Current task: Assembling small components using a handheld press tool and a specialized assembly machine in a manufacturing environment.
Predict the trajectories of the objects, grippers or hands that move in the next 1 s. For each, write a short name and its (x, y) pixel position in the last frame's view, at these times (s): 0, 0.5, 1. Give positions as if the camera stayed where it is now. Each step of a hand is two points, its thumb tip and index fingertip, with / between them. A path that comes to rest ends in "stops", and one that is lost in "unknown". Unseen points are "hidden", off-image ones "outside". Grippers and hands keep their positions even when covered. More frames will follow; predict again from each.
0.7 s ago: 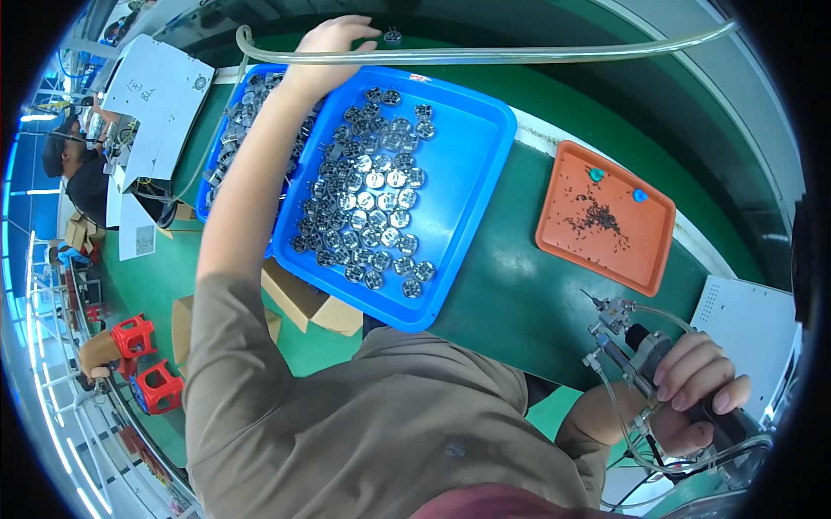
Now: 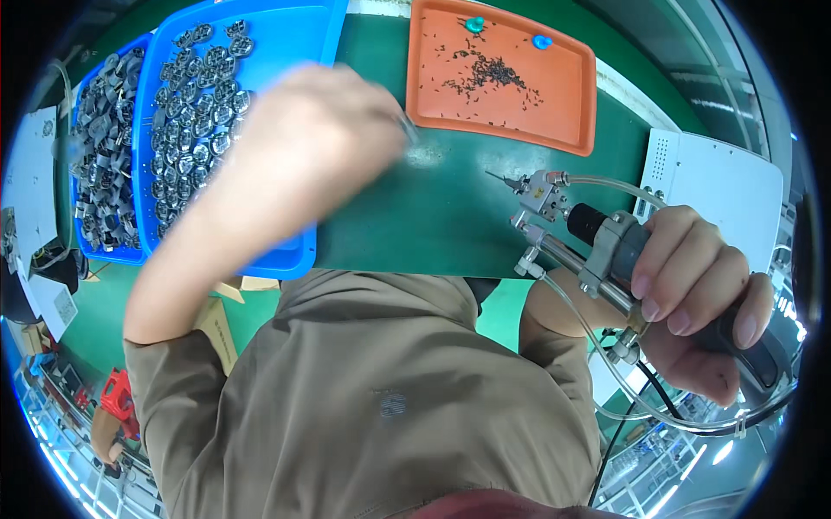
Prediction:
handheld pneumatic screwdriver with hoses: (621, 253) (599, 263) (612, 266)
small round metal component: (406, 128) (428, 157) (448, 185)
left hand: (374, 138)/(381, 123) (458, 203)/(469, 187) (466, 191)/(478, 181)
right hand: (707, 427)/(742, 345) (678, 449)/(716, 373) (677, 454)/(724, 379)

